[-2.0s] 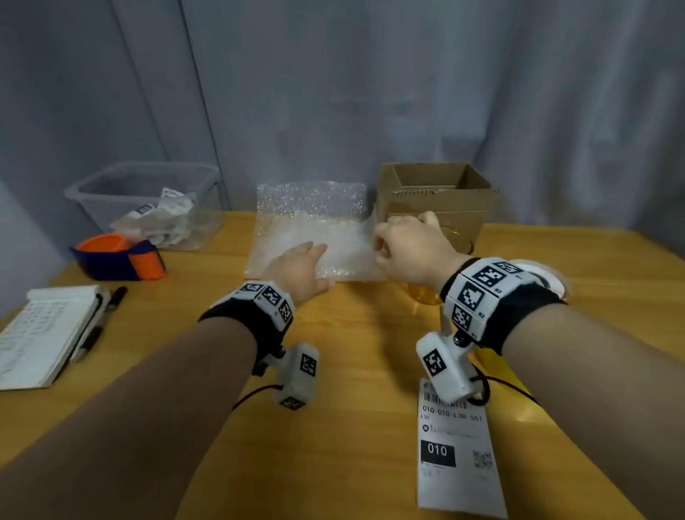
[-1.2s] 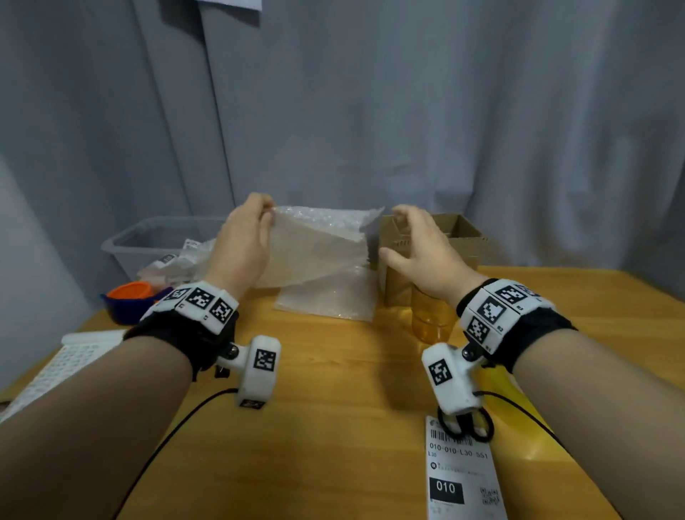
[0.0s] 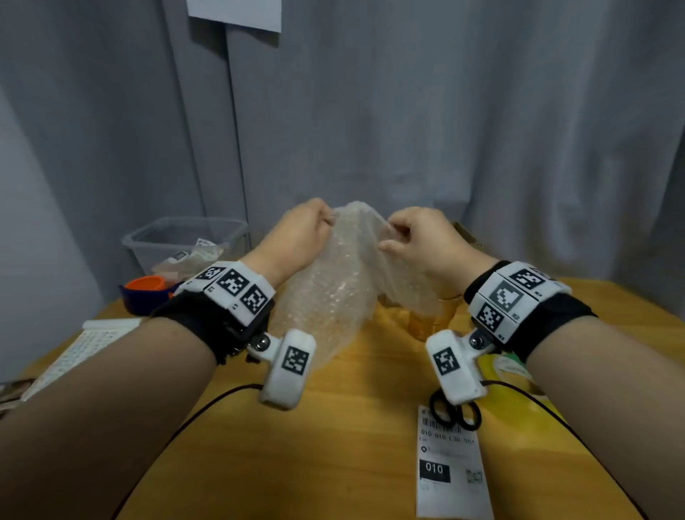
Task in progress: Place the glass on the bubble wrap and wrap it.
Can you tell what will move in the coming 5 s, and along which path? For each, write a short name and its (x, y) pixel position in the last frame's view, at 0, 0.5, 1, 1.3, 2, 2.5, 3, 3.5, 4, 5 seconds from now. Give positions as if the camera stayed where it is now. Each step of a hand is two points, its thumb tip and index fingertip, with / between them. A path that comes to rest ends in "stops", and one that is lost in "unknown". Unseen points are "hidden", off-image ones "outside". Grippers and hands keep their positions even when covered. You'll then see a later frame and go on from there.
clear bubble wrap sheet: (348, 277) (346, 287) (332, 273) (318, 269) (318, 324) stops
amber drinking glass: (432, 311) (432, 311) (432, 311) (432, 311) (432, 311) (426, 319) (362, 325) (331, 365) (339, 373) (337, 371)
left hand: (324, 218)/(331, 218) (305, 226)/(280, 233) (257, 179)/(252, 188) (338, 216)/(339, 208) (337, 370)/(330, 339) (345, 385)/(331, 347) (348, 381)/(338, 352) (315, 360)/(311, 348) (312, 430)/(305, 341) (328, 394)/(329, 320)
right hand: (376, 242)/(393, 244) (412, 219)/(417, 223) (397, 237)/(403, 249) (383, 307)/(383, 317) (376, 354)/(386, 367) (418, 313)/(425, 278) (381, 291)/(386, 300) (353, 333)/(359, 325) (351, 380)/(353, 337) (346, 426)/(333, 320)

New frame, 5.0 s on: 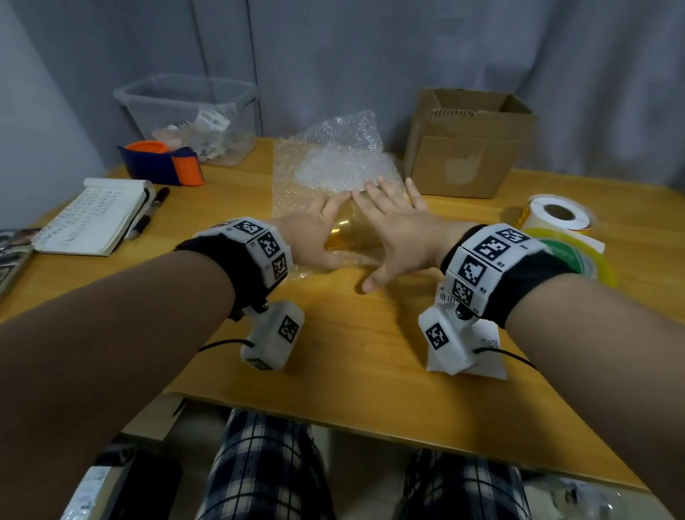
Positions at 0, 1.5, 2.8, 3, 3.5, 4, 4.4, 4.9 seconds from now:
amber drinking glass: (359, 231) (360, 224) (351, 230) (353, 230) (347, 226) (344, 223) (345, 226) (357, 233)
left hand: (344, 264)/(349, 188) (346, 238)/(327, 213) (336, 220)/(326, 211) (351, 219)/(347, 211) (343, 198)/(321, 195) (316, 214)/(283, 238) (321, 233)/(294, 236) (318, 231)/(311, 229)
right hand: (362, 291)/(355, 187) (365, 259)/(362, 199) (347, 200)/(354, 212) (344, 197)/(362, 212) (335, 209)/(347, 196) (330, 197)/(346, 206) (327, 203)/(346, 207) (342, 260)/(344, 210)

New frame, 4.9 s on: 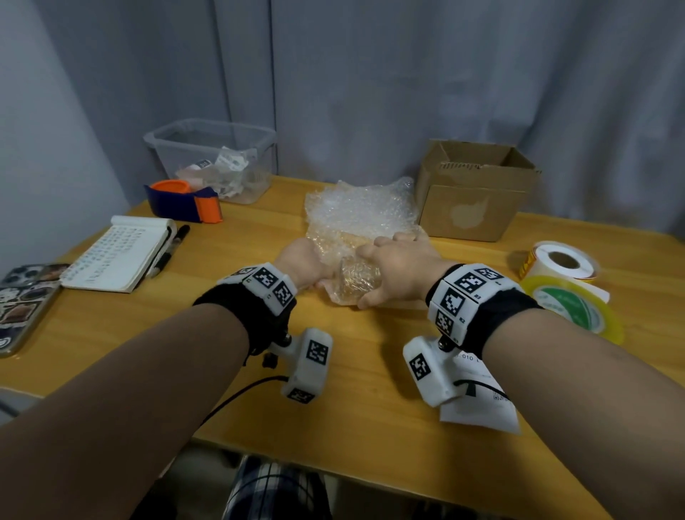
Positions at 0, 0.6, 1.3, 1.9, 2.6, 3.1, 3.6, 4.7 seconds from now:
clear bubble wrap sheet: (359, 243) (364, 242) (363, 245) (368, 255) (369, 261) (362, 269) (363, 267) (372, 253)
amber drinking glass: (369, 276) (373, 277) (373, 280) (378, 283) (380, 286) (372, 289) stops
left hand: (332, 273)/(326, 272) (329, 253)/(333, 253) (330, 240)/(343, 247) (355, 257)/(369, 260) (343, 244)/(349, 246) (347, 260)/(347, 262) (358, 274)/(354, 265) (325, 254)/(316, 259)
right hand: (356, 304)/(358, 253) (359, 308)/(355, 255) (358, 305)/(344, 248) (364, 312)/(355, 235) (352, 269)/(357, 263) (350, 256)/(361, 258) (351, 243)/(348, 231) (357, 317)/(349, 255)

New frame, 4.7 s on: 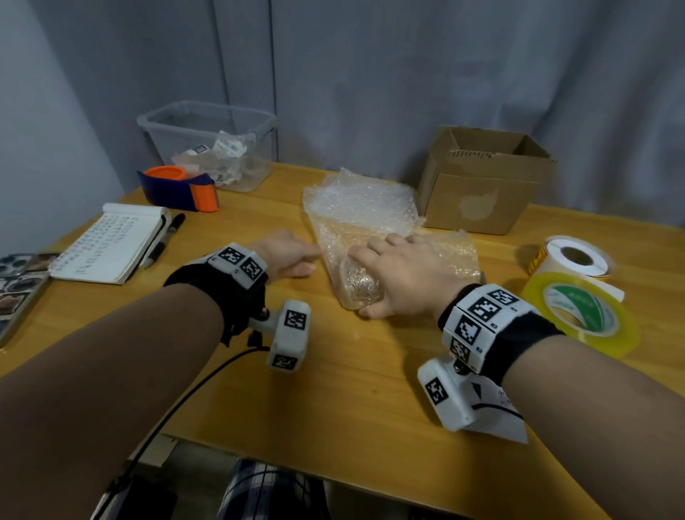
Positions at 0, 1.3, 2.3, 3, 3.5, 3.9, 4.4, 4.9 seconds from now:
clear bubble wrap sheet: (375, 247) (378, 240) (375, 244) (379, 246) (389, 250) (410, 248) (402, 265) (415, 249)
amber drinking glass: (375, 281) (372, 275) (380, 257) (384, 259) (386, 260) (390, 259) (386, 263) (381, 258)
left hand: (325, 246)/(315, 251) (349, 217)/(350, 228) (371, 256)/(368, 226) (370, 252)/(380, 241) (367, 246)/(377, 236) (369, 243)/(372, 229) (364, 247)/(370, 240) (360, 239)/(373, 229)
right hand: (358, 314)/(350, 249) (354, 310)/(349, 255) (353, 290)/(365, 240) (365, 278)/(380, 233) (384, 197)/(367, 195) (404, 186)/(385, 176) (361, 250)/(360, 229) (383, 280)/(367, 227)

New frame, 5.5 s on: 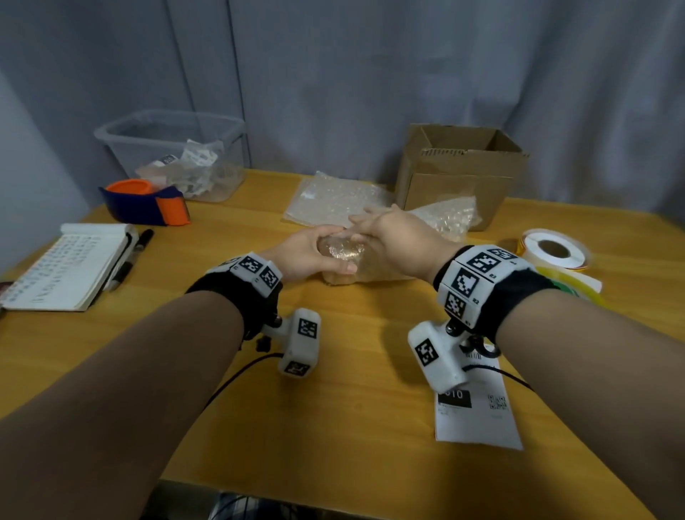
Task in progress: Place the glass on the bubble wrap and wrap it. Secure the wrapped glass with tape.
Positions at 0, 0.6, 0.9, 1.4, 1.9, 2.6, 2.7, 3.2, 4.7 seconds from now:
clear bubble wrap sheet: (391, 247) (388, 245) (383, 242) (381, 244) (376, 244) (390, 245) (395, 250) (394, 250) (411, 238)
amber drinking glass: (359, 253) (360, 258) (358, 255) (363, 252) (360, 254) (378, 252) (384, 256) (383, 260) (396, 255)
yellowish packing tape roll: (562, 292) (562, 292) (562, 292) (562, 292) (562, 292) (562, 292) (562, 292) (562, 292) (574, 281)
left hand: (356, 272)/(357, 240) (351, 251)/(353, 246) (348, 247)/(350, 229) (351, 241)/(356, 222) (346, 234)/(352, 220) (388, 275)/(371, 211) (398, 276)/(375, 221) (402, 267)/(369, 219) (407, 252)/(410, 224)
right hand: (354, 239)/(338, 231) (346, 244)/(342, 238) (344, 242)/(340, 234) (378, 216)/(372, 217) (375, 248)/(379, 255) (393, 235)/(382, 227) (403, 237)/(393, 219) (412, 239)/(405, 240) (531, 240)/(547, 216)

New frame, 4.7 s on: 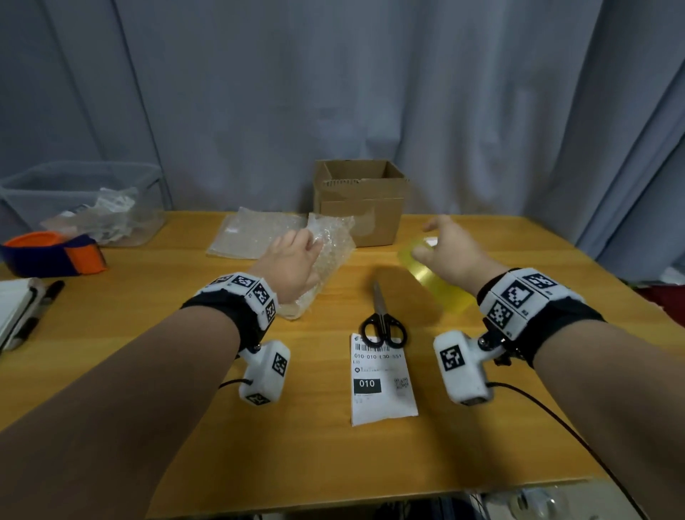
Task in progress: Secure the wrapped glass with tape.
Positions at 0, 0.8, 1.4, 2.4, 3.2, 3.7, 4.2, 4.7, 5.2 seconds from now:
clear bubble wrap sheet: (321, 257) (314, 271) (304, 262) (305, 267) stops
yellowish packing tape roll: (437, 273) (370, 262) (371, 248) (359, 257) (359, 255) (365, 278) (362, 279) (368, 281) (360, 284)
left hand: (319, 270)/(320, 246) (326, 253)/(322, 262) (314, 246)/(313, 249) (324, 240)/(323, 255) (323, 247)/(318, 258) (315, 246)/(313, 260) (316, 246)/(315, 257) (330, 240)/(329, 259) (336, 236)/(330, 265)
right hand: (411, 247)/(422, 227) (377, 226)/(371, 221) (387, 215)/(374, 211) (336, 210)/(359, 231) (344, 212)/(362, 230) (337, 242)/(350, 232) (322, 265)/(330, 252) (334, 258)/(339, 229) (325, 264)/(337, 237)

